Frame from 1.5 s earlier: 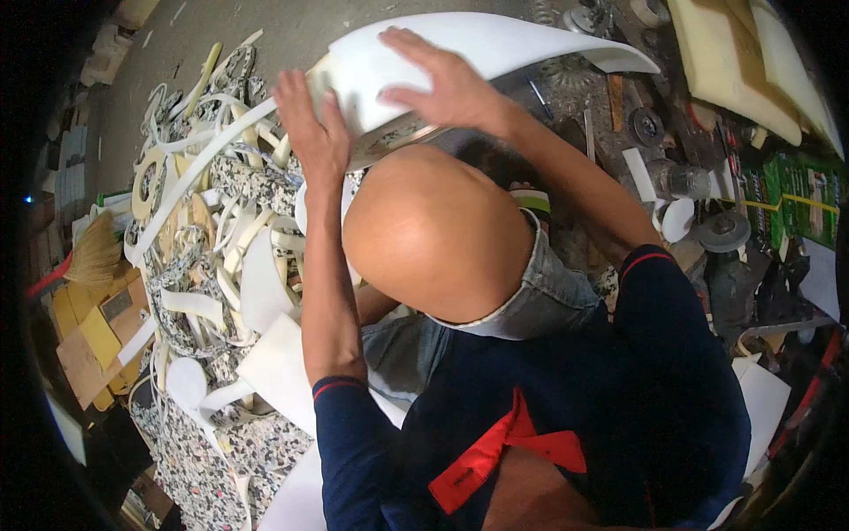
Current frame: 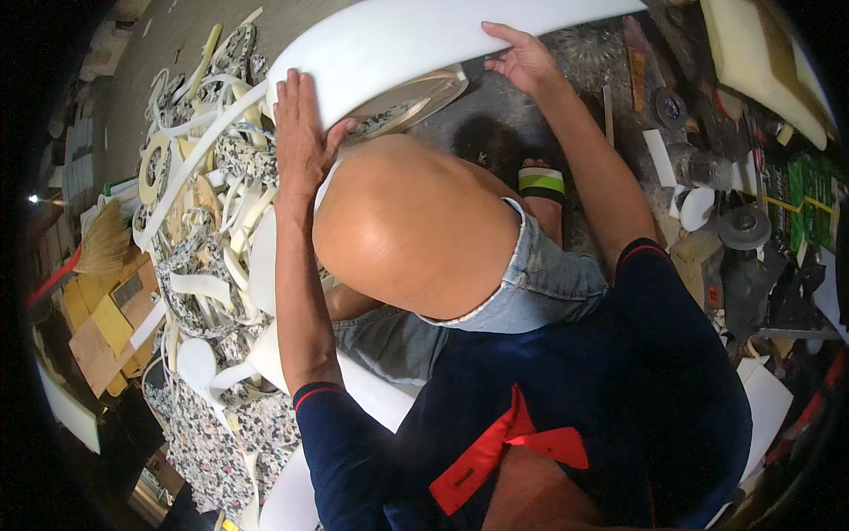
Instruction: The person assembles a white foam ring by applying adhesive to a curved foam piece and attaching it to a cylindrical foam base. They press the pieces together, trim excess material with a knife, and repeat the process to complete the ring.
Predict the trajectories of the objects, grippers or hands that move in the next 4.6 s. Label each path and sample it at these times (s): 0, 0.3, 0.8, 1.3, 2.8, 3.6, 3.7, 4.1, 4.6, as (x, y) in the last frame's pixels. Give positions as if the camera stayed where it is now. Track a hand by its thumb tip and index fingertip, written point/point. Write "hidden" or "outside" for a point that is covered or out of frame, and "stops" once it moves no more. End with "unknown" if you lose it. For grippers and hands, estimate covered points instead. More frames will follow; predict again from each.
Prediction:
foam ring: (371, 82) (366, 82) (370, 46) (372, 35) (389, 38) stops
white foam sheet piece: (590, 11) (529, 20) outside outside outside outside outside outside outside
long knife with wooden handle: (609, 122) (609, 122) hidden hidden (616, 177) (514, 14) (508, 20) (486, 22) (480, 14)
left hand: (354, 118)/(305, 74) (335, 129)/(287, 91) (344, 112)/(288, 88) (385, 81)/(320, 41) (346, 10)/(321, 0) outside stops
right hand: (485, 26)/(479, 25) (464, 38)/(456, 42) outside outside (608, 207)/(621, 198) (507, 115)/(503, 56) (501, 119)/(496, 62) (490, 124)/(480, 68) (488, 118)/(477, 64)

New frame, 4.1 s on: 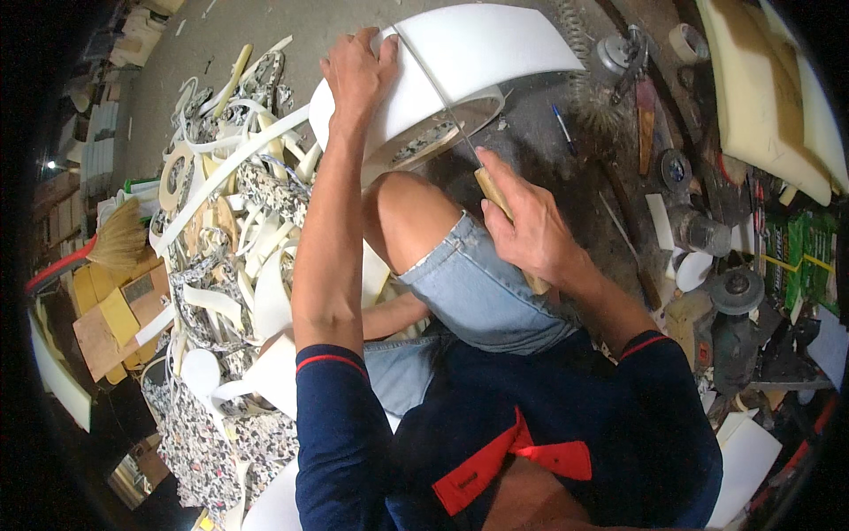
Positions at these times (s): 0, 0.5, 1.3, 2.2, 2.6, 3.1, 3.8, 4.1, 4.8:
white foam sheet piece: (491, 44) (486, 45) (497, 46) (482, 53) (475, 55) (475, 54) (410, 27) (377, 35) (603, 176)
long knife with wooden handle: (475, 157) (471, 151) (468, 138) (466, 145) (481, 171) (513, 192) (474, 35) (519, 31) hidden
left hand: (392, 42)/(374, 31) (390, 42)/(374, 32) (394, 43)/(373, 35) (389, 40)/(371, 32) (385, 39)/(368, 31) (367, 35)/(349, 29) (341, 117)/(324, 95) (329, 127)/(315, 105) (331, 124)/(309, 104)
right hand: (489, 205)/(484, 150) (488, 200)/(483, 146) (482, 184)/(478, 132) (483, 186)/(480, 137) (499, 213)/(494, 160) (533, 232)/(537, 186) (449, 5)/outside outside (531, 125)/(523, 89)

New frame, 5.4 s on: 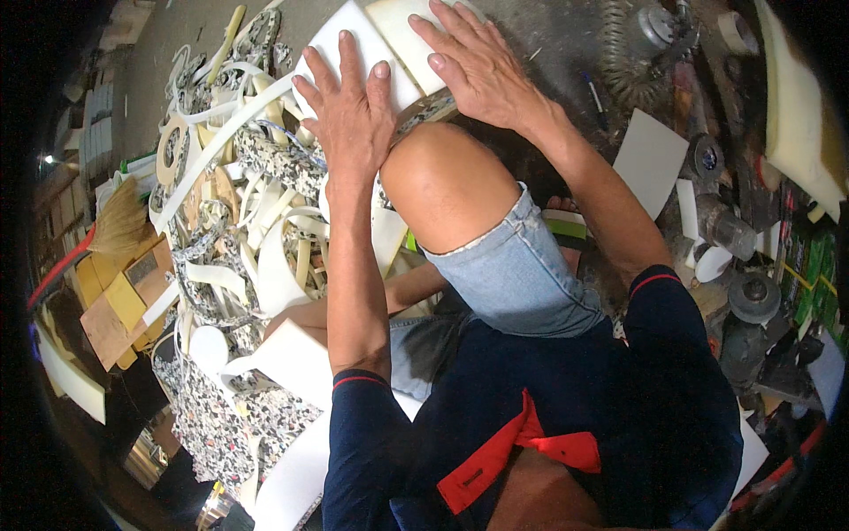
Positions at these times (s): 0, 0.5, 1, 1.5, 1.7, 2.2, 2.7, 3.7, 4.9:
foam ring: (402, 60) (395, 67) (395, 72) (392, 69) stops
left hand: (386, 67)/(345, 35) (387, 70)/(347, 38) (387, 69)/(355, 34) (367, 81)/(329, 49) (372, 85)/(342, 51) (368, 87)/(346, 54) (372, 84)/(349, 51) (385, 82)/(370, 49) (380, 101)/(361, 57)
right hand: (438, 58)/(423, 14) (423, 59)/(409, 15) (409, 65)/(399, 19) (414, 67)/(413, 20) (396, 74)/(398, 25) (357, 18)/(367, 13) (370, 10)/(384, 13) (381, 102)/(383, 43) (451, 37)/(427, 19)

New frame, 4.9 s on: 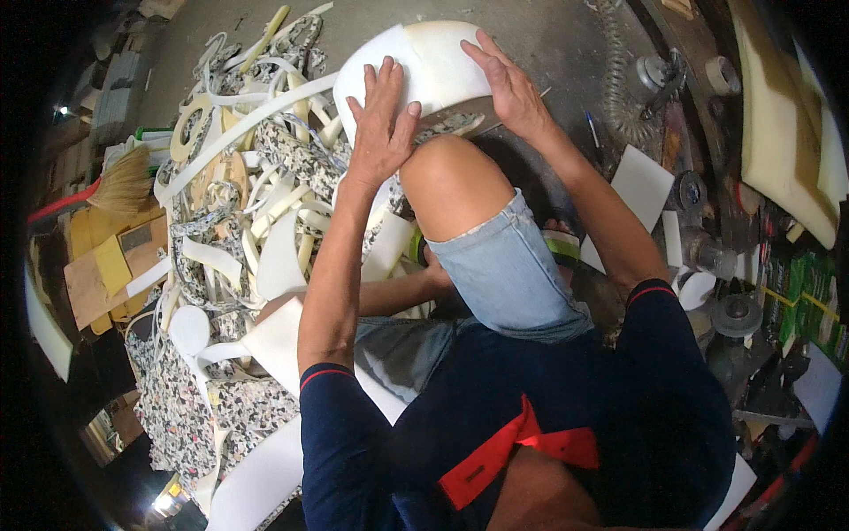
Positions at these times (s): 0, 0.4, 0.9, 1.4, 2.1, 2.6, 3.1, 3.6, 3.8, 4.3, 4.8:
foam ring: (427, 80) (424, 80) (423, 84) (420, 87) (414, 82) (416, 88) (404, 95) (421, 91) (421, 93) (417, 100) (418, 100)
left hand: (416, 103)/(406, 65) (414, 99)/(405, 64) (424, 93)/(400, 55) (423, 99)/(394, 61) (413, 95)/(399, 63) (412, 103)/(390, 70) (396, 83)/(373, 60) (402, 91)/(386, 55) (389, 95)/(376, 62) (378, 99)/(367, 65) (266, 151)/(280, 138)
right hand: (487, 58)/(465, 44) (430, 104)/(435, 62) (424, 143)/(440, 85) (432, 126)/(446, 72) (406, 99)/(418, 44) (394, 102)/(403, 45) (443, 65)/(452, 38) (403, 95)/(408, 55) (420, 78)/(434, 47) (457, 52)/(465, 37) (501, 44)/(481, 60)

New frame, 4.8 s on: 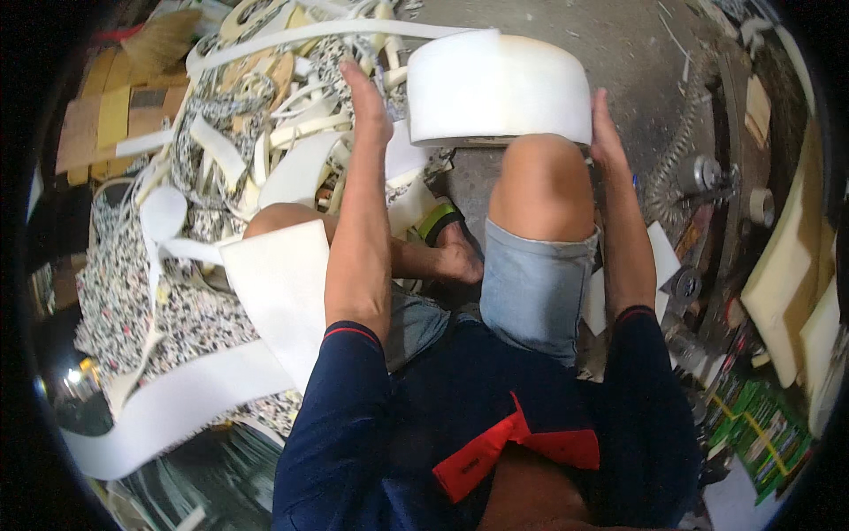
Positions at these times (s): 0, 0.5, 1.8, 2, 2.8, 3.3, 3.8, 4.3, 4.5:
foam ring: (499, 90) (483, 90) (575, 53) (574, 58) (590, 75) (590, 75) (570, 76) (589, 68) (599, 71)
left hand: (342, 63)/(354, 58) (377, 78)/(401, 86) (365, 73)/(415, 43) (415, 101)/(445, 84) (607, 116)/(600, 85) (612, 121)/(602, 84) (614, 120)/(601, 84) (511, 51)/(492, 59) (502, 103)/(457, 92)
right hand: (602, 84)/(572, 87) (597, 71)/(563, 80) (696, 10)/(648, 5) outside (635, 105)/(610, 83) (650, 125)/(618, 104) (627, 156)/(601, 143) (649, 138)/(615, 118) (655, 67)/(623, 57)

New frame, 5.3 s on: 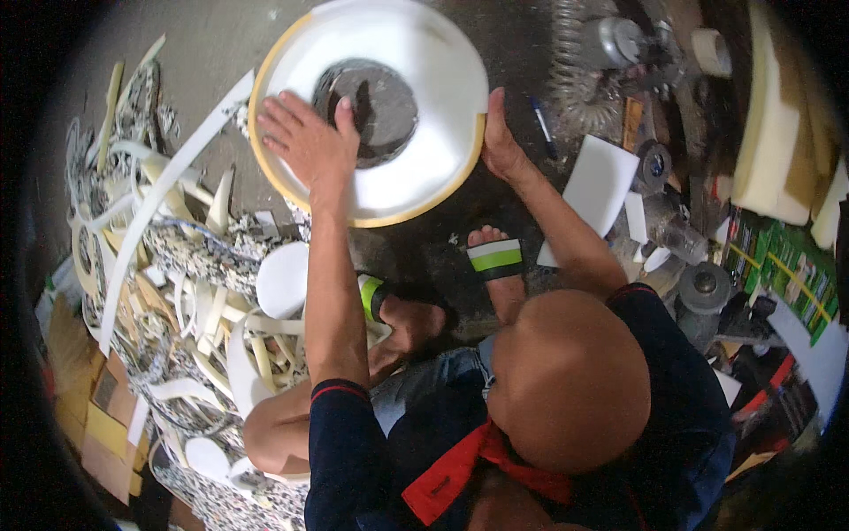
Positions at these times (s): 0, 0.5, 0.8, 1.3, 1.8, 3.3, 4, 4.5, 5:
white foam sheet piece: (596, 190) (596, 190) (582, 202) (701, 265) (700, 428) (700, 428) hidden hidden hidden
long knife with wooden handle: (566, 222) (568, 224) (596, 244) (596, 244) (596, 244) (704, 284) (713, 248) (642, 150) (501, 42)
left hand: (342, 104)/(279, 98) (243, 191)/(236, 198) (255, 220)/(273, 223) (256, 215)/(269, 211) (247, 172)/(246, 167) (244, 227)/(257, 211) (223, 311)/(257, 233) (259, 229)/(272, 211) (275, 145)/(280, 140)
right hand: (496, 89)/(454, 84) (565, 234)/(586, 217) (589, 215)/(613, 207) (685, 269)/(687, 270) (666, 408)/(667, 400) (675, 296)/(690, 281) (705, 273)/(700, 258) (610, 291)/(615, 277) (492, 76)/(484, 79)

